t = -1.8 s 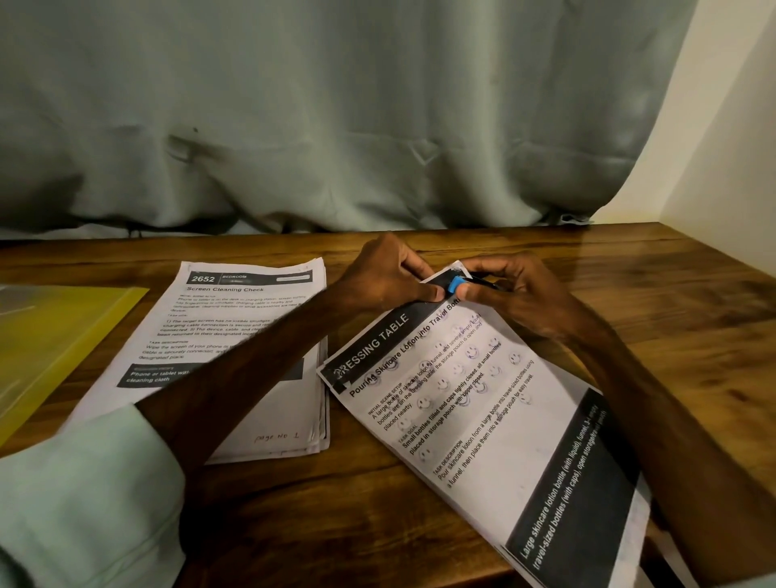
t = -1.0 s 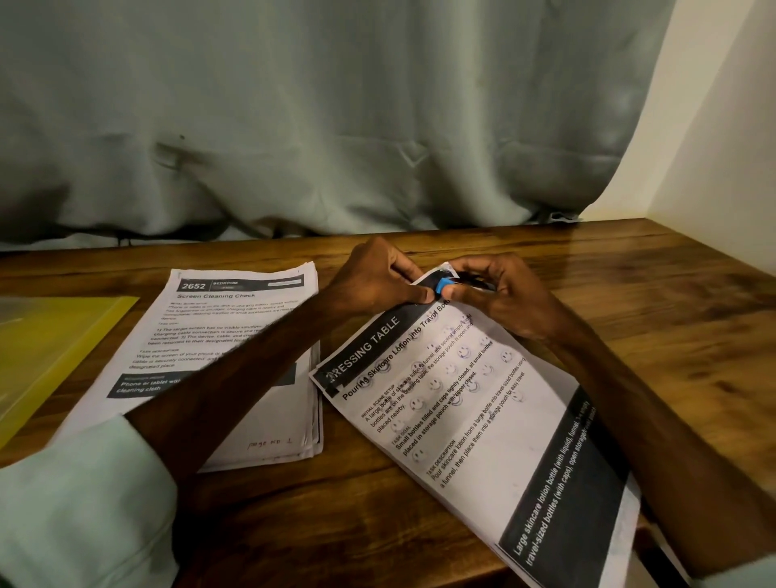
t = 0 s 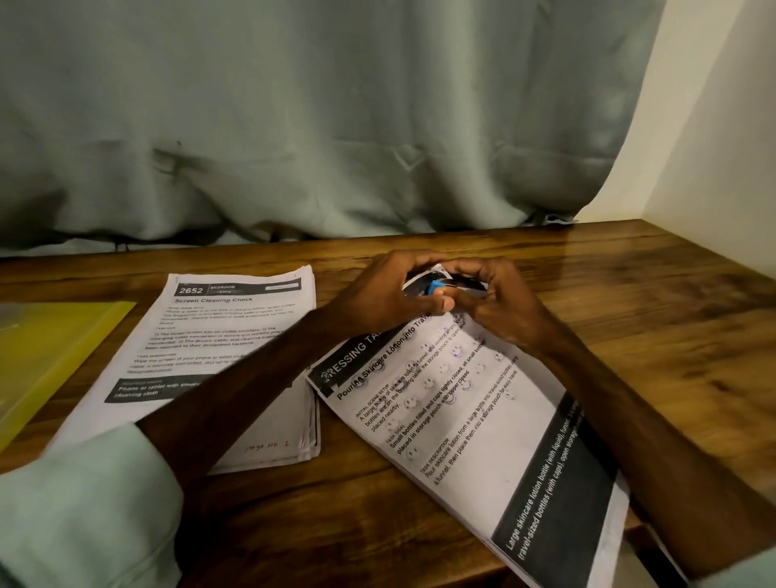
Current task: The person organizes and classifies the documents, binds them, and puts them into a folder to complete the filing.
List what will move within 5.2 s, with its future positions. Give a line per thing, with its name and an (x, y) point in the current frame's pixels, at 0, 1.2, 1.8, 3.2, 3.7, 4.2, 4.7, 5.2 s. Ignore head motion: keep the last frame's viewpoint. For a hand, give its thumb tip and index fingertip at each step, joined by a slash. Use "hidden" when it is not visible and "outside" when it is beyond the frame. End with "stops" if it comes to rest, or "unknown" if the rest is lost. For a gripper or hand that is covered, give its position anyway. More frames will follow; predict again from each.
small blue and metal stapler: (450, 286) (501, 276) (500, 278) (503, 276) (504, 276) (502, 274) (493, 276) (511, 283)
"Dressing Table" skincare lotion paper packet: (473, 421) (475, 418) (473, 419) (484, 424) (484, 423) (482, 421) (470, 395) (466, 398)
left hand: (451, 301)/(452, 258) (425, 291)/(422, 282) (444, 275)/(440, 269) (421, 275)/(425, 291) (420, 279)/(428, 292) (435, 280)/(444, 281) (430, 263)/(425, 257) (426, 273)/(422, 269)
right hand: (440, 293)/(427, 274) (468, 252)/(459, 272) (460, 274)/(460, 283) (459, 303)/(465, 298) (460, 303)/(465, 300) (459, 296)/(465, 294) (457, 285)/(466, 297) (533, 264)/(528, 280)

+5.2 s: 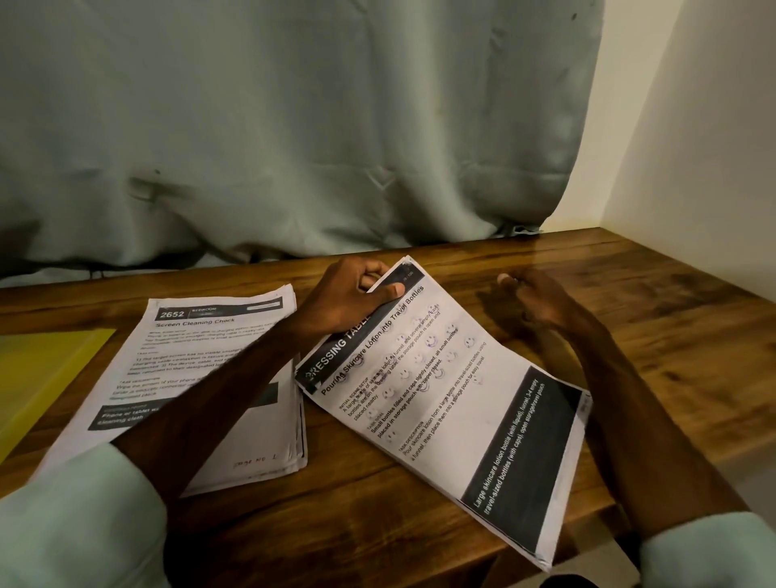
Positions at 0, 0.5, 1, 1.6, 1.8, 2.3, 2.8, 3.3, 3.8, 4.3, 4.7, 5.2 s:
small blue and metal stapler: (482, 292) (496, 296) (513, 309) stops
"Dressing Table" skincare lotion paper packet: (446, 402) (442, 404) (415, 376) (362, 314) (306, 293) (165, 347) (185, 385) (203, 394) (205, 397) (204, 236) (272, 271) (394, 368)
left hand: (402, 286)/(399, 283) (403, 287)/(399, 285) (382, 261)/(382, 256) (289, 255)/(291, 254) (257, 284)/(262, 276) (111, 336)/(103, 337) (135, 360)/(123, 348) (168, 386)/(151, 346) (169, 364)/(168, 349) (143, 212)/(151, 203) (219, 277)/(233, 277) (342, 359)/(335, 334)
right hand: (502, 273)/(498, 288) (484, 305)/(497, 310) (426, 309)/(419, 313) (406, 277)/(397, 284) (373, 270)/(361, 276) (254, 328)/(270, 323) (268, 349)/(278, 342) (263, 363)/(292, 329) (265, 386)/(274, 360) (291, 248)/(301, 225) (342, 290)/(355, 270) (428, 351)/(453, 333)

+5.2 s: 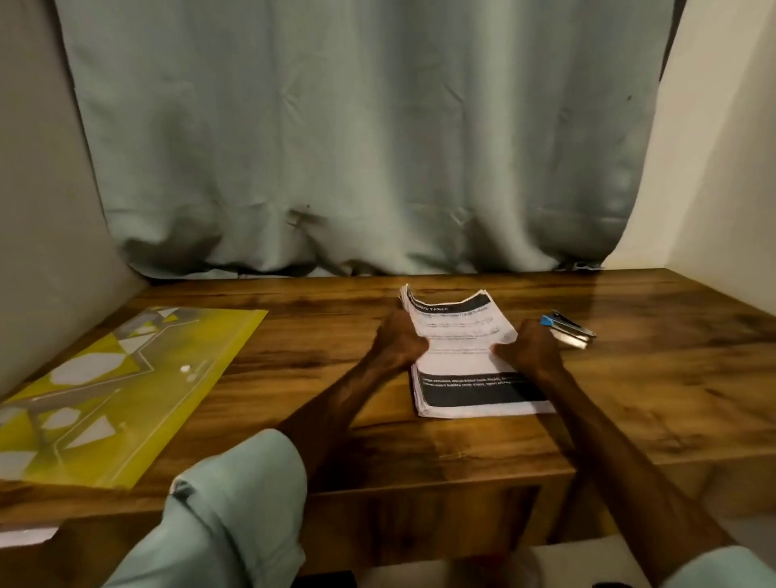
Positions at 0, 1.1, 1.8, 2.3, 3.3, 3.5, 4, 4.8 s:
yellow patterned plastic snap folder: (115, 384) (251, 387) (293, 379) (290, 379) (284, 375) (281, 370) (278, 365) (279, 349)
left hand: (429, 343)/(423, 327) (287, 366)/(261, 352) (321, 331)/(307, 341) (314, 328)/(304, 350) (343, 353)/(301, 326) (335, 349)/(309, 327) (315, 342)/(305, 323) (332, 352)/(311, 319)
right hand: (493, 350)/(514, 339) (326, 377)/(320, 378) (306, 344)/(331, 329) (318, 333)/(329, 349) (381, 331)/(382, 319) (369, 343)/(370, 326) (343, 347)/(341, 335) (336, 321)/(322, 318)

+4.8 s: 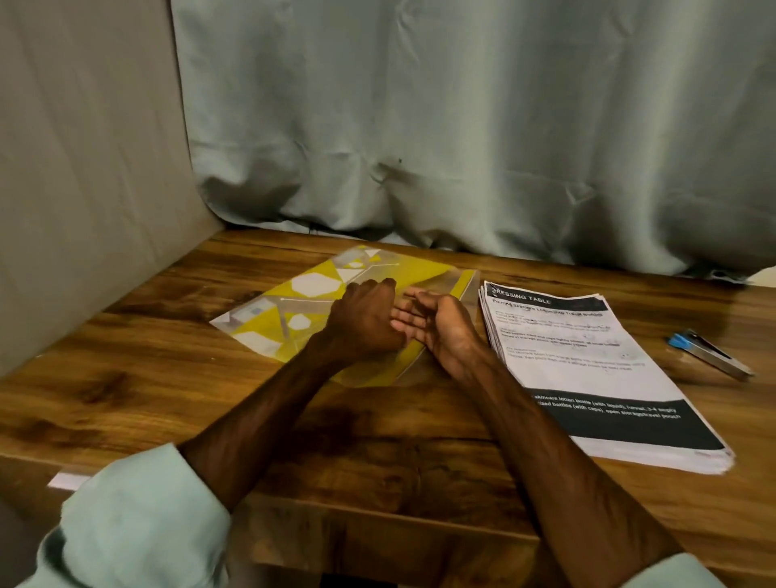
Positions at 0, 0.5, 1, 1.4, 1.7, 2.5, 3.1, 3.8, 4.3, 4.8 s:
"Dressing Table" skincare lotion paper packet: (586, 370) (586, 370) (573, 366) (582, 370) (581, 369) (584, 363) (534, 328) (475, 317) (429, 325) (421, 325)
left hand: (410, 335)/(389, 292) (379, 324)/(384, 309) (393, 323)/(389, 312) (390, 324)/(387, 316) (390, 324)/(388, 317) (385, 324)/(387, 318) (384, 330)/(389, 300) (389, 306)/(408, 299) (389, 304)/(413, 298) (395, 314)/(416, 301)
right hand: (418, 299)/(402, 292) (464, 297)/(445, 291) (594, 365)/(643, 350) (619, 361)/(655, 359) (632, 353)/(655, 355) (628, 331)/(627, 307) (586, 329)/(582, 314) (520, 308)/(523, 293) (462, 303)/(465, 292) (449, 334)/(449, 326)

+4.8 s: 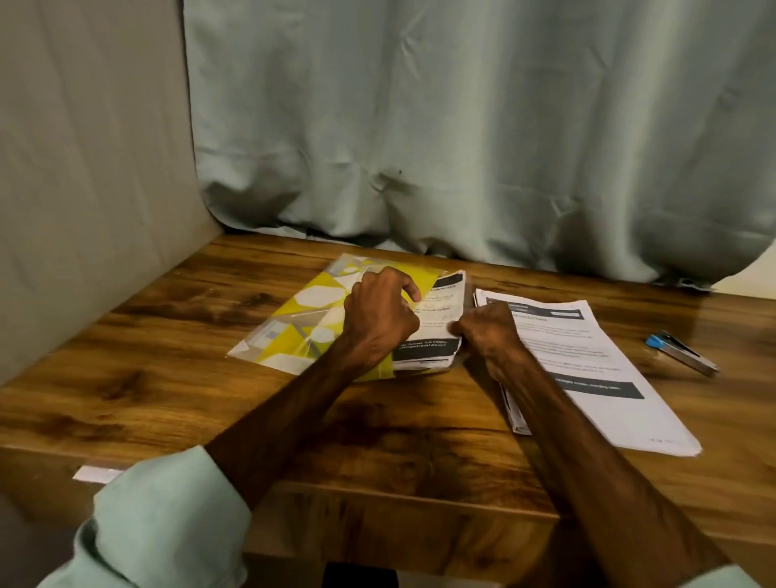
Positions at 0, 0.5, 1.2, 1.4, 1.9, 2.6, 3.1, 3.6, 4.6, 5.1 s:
"Dressing Table" skincare lotion paper packet: (424, 325) (358, 322) (337, 324) (330, 320) (332, 315) (332, 317) (333, 315) (334, 314) (326, 311) hidden
"2652 Screen Cleaning Check" paper packet: (574, 367) (574, 367) (574, 367) (574, 367) (561, 365) (572, 369) (577, 374) (575, 371) (529, 336) (474, 308)
left hand: (402, 314)/(421, 302) (406, 312)/(420, 297) (406, 315)/(418, 298) (397, 316)/(412, 308) (396, 316)/(416, 313) (397, 321)/(416, 316) (399, 319)/(416, 317) (400, 318)/(418, 318) (399, 307)/(411, 298) (393, 302)/(411, 294)
right hand: (449, 334)/(449, 326) (425, 318)/(427, 322) (413, 323)/(418, 334) (456, 309)/(456, 320) (566, 364)/(603, 352) (611, 336)/(621, 338) (610, 336)/(616, 337) (603, 344)/(609, 323) (551, 316)/(555, 321) (514, 299)/(516, 299)

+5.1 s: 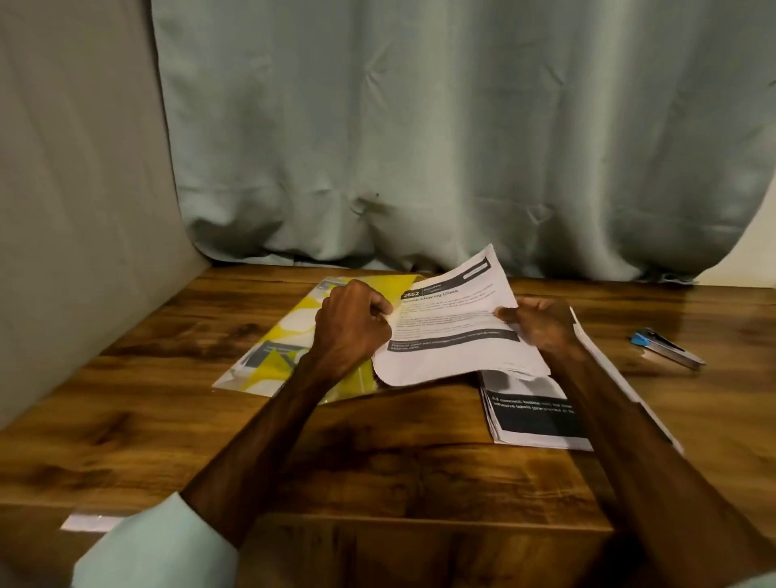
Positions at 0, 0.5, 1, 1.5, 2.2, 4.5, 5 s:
"2652 Screen Cleaning Check" paper packet: (451, 324) (430, 336) (398, 339) (388, 332) (387, 319) hidden (387, 324)
left hand: (375, 323)/(392, 314) (382, 332)/(391, 306) (379, 325)/(392, 305) (381, 326)/(392, 300) (383, 322)/(393, 291) (371, 299)/(376, 269) (372, 302)/(380, 273)
right hand: (494, 310)/(497, 310) (470, 315)/(467, 307) (428, 327)/(418, 323) (392, 347)/(391, 333) (387, 346)/(391, 343) unknown

